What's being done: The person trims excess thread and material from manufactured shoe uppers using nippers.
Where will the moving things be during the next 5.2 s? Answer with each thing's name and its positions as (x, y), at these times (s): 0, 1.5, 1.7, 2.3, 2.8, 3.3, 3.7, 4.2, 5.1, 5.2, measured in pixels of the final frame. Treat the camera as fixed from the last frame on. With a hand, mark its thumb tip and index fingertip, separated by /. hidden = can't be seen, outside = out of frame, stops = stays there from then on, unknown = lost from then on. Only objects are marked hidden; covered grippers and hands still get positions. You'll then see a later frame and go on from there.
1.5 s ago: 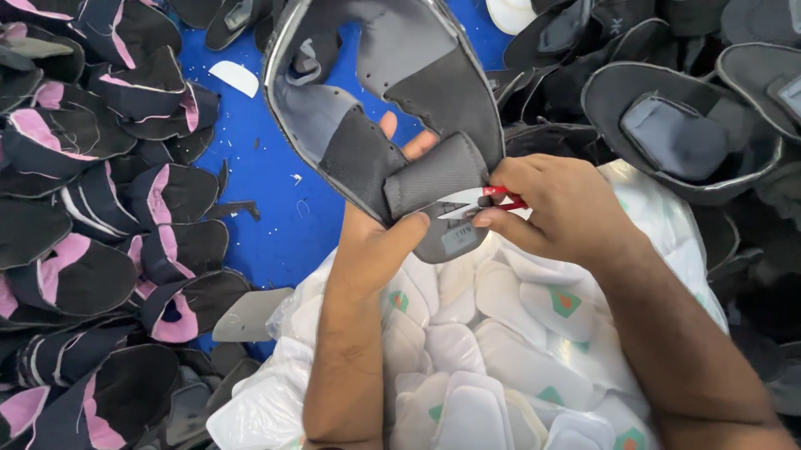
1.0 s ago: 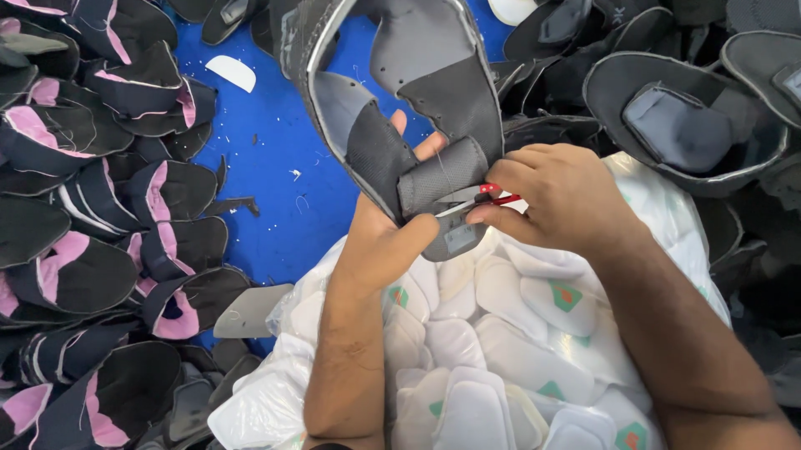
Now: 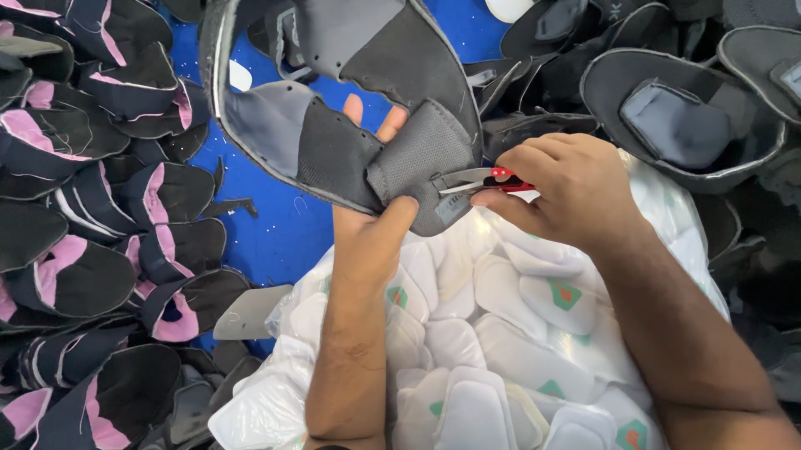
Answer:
black and grey knit shoe upper: (344, 98) (351, 89) (354, 88) (355, 88) (352, 90) (365, 91) (375, 105) (388, 106) (314, 96) (296, 98)
left hand: (409, 203)/(354, 105) (413, 197)/(357, 104) (414, 199)/(359, 103) (416, 199)/(362, 103) (416, 198)/(360, 103) (419, 207)/(373, 101) (409, 198)/(381, 112) (416, 199)/(397, 116) (408, 197)/(331, 104) (406, 194)/(313, 107)
right hand: (474, 203)/(510, 173) (476, 191)/(512, 163) (479, 193)/(516, 163) (479, 192)/(516, 162) (477, 193)/(511, 162) (474, 200)/(512, 178) (476, 208)/(508, 174) (483, 216)/(517, 195) (485, 195)/(516, 180) (480, 194)/(515, 176)

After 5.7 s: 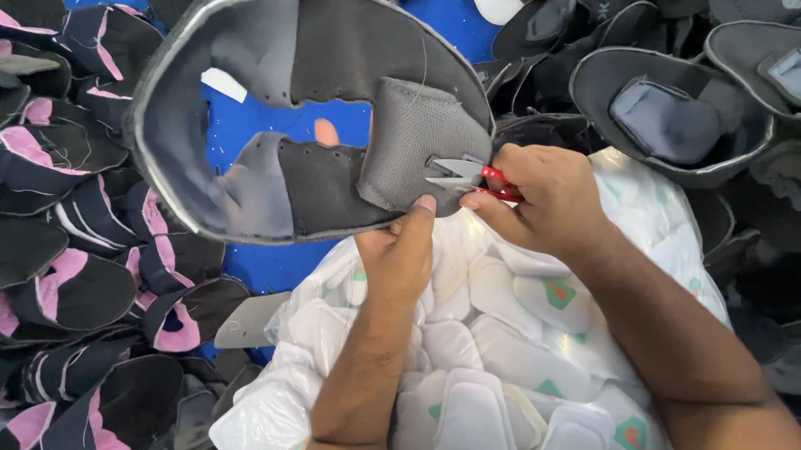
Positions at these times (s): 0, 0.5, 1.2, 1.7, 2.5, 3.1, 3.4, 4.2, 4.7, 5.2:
red-handled thread nippers: (478, 177) (501, 171) (483, 214) (496, 206) (546, 157) (547, 153) (673, 68) (641, 97) (590, 143) (540, 188)
black and grey knit shoe upper: (310, 121) (292, 131) (378, 121) (371, 119) (351, 111) (350, 97) (377, 98) (473, 141) (471, 122) (456, 134)
left hand: (432, 207)/(407, 167) (412, 201)/(381, 163) (411, 215)/(383, 118) (401, 190)/(379, 122) (389, 187)/(356, 124) (409, 205)/(369, 125) (414, 213)/(392, 133) (407, 190)/(400, 145) (452, 189)/(443, 165) (435, 179)/(413, 144)
right hand: (465, 204)/(506, 189) (499, 184)/(521, 179) (477, 239)/(504, 208) (492, 231)/(530, 214) (531, 192)/(554, 190) (508, 177)/(537, 130) (607, 92)/(589, 109) (605, 98)/(581, 112) (512, 164)/(528, 150) (490, 197)/(499, 190)

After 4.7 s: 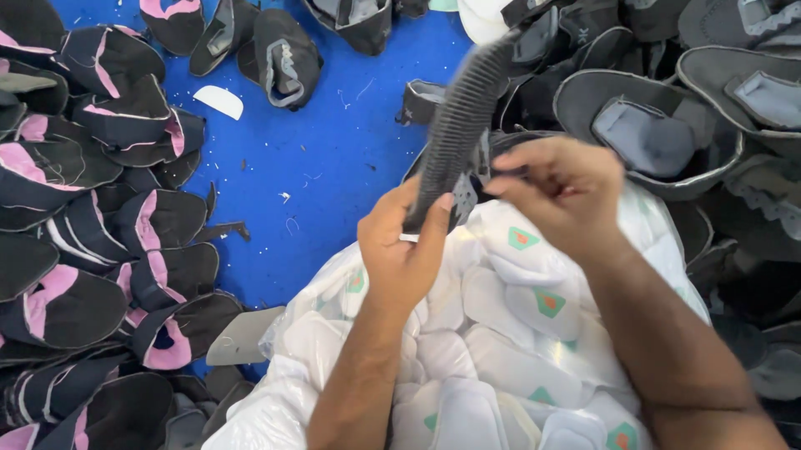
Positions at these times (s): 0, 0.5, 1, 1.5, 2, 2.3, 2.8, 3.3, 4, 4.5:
red-handled thread nippers: (571, 156) (526, 198) (514, 220) (489, 197) (466, 176) (470, 176) (563, 115) (585, 133) (621, 108) (633, 83)
black and grey knit shoe upper: (461, 135) (447, 146) (437, 148) (415, 148) (409, 142) (416, 141) (435, 150) (456, 175) (565, 303) (592, 382)
left hand: (443, 198)/(434, 176) (427, 188)/(406, 155) (459, 205)/(446, 172) (405, 188)/(403, 183) (384, 188)/(400, 183) (384, 190)/(407, 191) (374, 185)/(393, 196) (363, 190)/(384, 186) (480, 365)/(524, 316) (497, 399)/(508, 395)
right hand: (499, 175)/(514, 162) (479, 207)/(487, 200) (474, 212)/(488, 209) (486, 244)/(469, 231) (459, 201)/(484, 170) (460, 201)/(484, 170) (573, 139)/(537, 152) (552, 162)/(543, 158) (643, 111)/(594, 157) (655, 64)/(598, 114)

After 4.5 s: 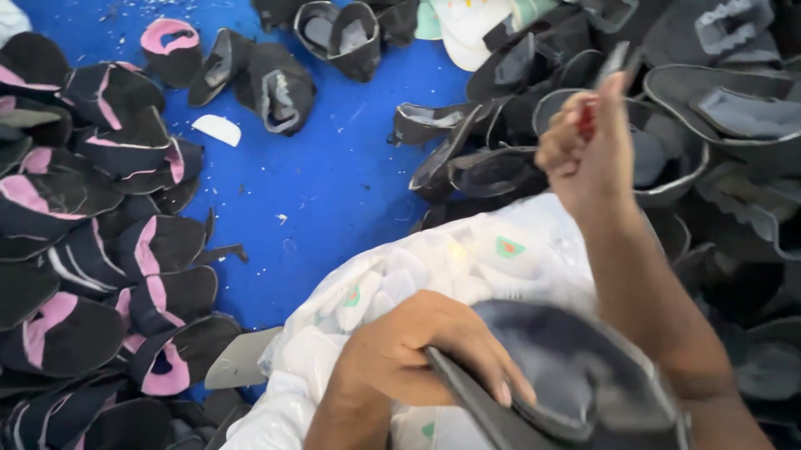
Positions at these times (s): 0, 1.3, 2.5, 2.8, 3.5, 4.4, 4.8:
red-handled thread nippers: (601, 98) (556, 118) (590, 200) (542, 205) (503, 164) (471, 180) (474, 163)
black and grey knit shoe upper: hidden hidden (304, 198) (511, 292) (401, 149) (421, 150) (363, 154)
black shoe upper with grey lining: (501, 172) (505, 150) (126, 221) (453, 101) hidden hidden hidden
dark shoe upper with grey trim: (444, 150) (452, 137) (429, 144) (393, 186) hidden hidden hidden
left hand: (481, 403)/(491, 398) (392, 177)/(394, 164) (370, 200)/(370, 158) (466, 226)/(473, 170) (437, 195)/(454, 169) (396, 170)/(446, 144) (365, 187)/(407, 139)
right hand: (618, 80)/(571, 127) (528, 129)/(544, 127) (547, 227)/(510, 198) (494, 252)/(478, 167) (475, 169)/(505, 204) (455, 200)/(449, 197) (474, 174)/(481, 164)

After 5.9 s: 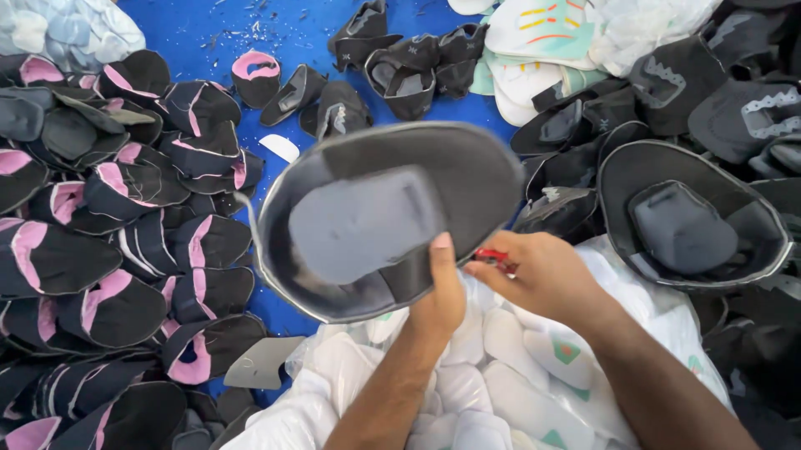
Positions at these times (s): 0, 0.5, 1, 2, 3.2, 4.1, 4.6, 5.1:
red-handled thread nippers: (491, 259) (479, 257) (528, 240) (641, 200) (531, 235) (530, 258) (523, 271) (528, 270)
black and grey knit shoe upper: (386, 219) (355, 195) (384, 210) (502, 284) (421, 195) (437, 213) (451, 227) (453, 232)
left hand: (427, 240)/(430, 212) (402, 224)/(398, 200) (443, 247)/(441, 216) (429, 246)/(448, 227) (392, 242)/(398, 217) (406, 240)/(405, 215) (417, 243)/(416, 220) (418, 244)/(423, 218)
right hand: (473, 266)/(485, 256) (477, 270)/(486, 261) (536, 207)/(524, 221) (573, 217)/(599, 230) (519, 250)/(543, 245) (517, 279)/(539, 266) (511, 291)/(537, 270) (520, 293)/(554, 279)

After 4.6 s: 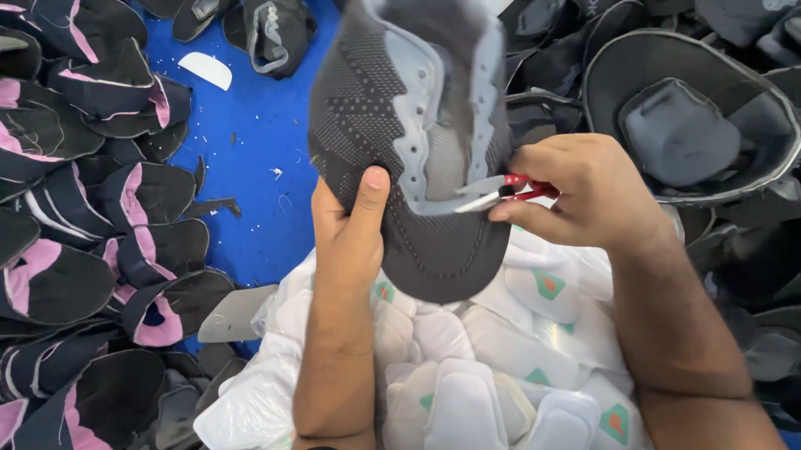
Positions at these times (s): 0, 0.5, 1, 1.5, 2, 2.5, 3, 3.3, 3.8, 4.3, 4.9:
red-handled thread nippers: (507, 190) (513, 187) (554, 159) (486, 171) (482, 160) (532, 145) (487, 173) (519, 152) (636, 101) (612, 124) (763, 45)
black and grey knit shoe upper: (416, 144) (419, 150) (430, 145) (403, 124) (394, 115) (398, 116) (408, 108) (406, 122) (471, 116) (471, 122) (390, 130)
left hand: (374, 169)/(372, 139) (376, 170)/(380, 135) (378, 174)/(380, 135) (391, 184)/(384, 142) (365, 193)/(373, 140) (370, 179)/(370, 138) (386, 178)/(396, 140) (363, 167)/(372, 121) (404, 198)/(397, 153) (433, 175)/(403, 117) (391, 169)/(363, 127)
right hand: (493, 215)/(524, 186) (505, 216)/(544, 195) (534, 190)/(554, 187) (465, 196)/(509, 169) (477, 182)/(505, 178) (521, 168)/(540, 177) (481, 193)/(517, 191) (512, 172)/(529, 183) (665, 99)/(617, 103) (565, 141)/(539, 116) (720, 48)/(671, 93)

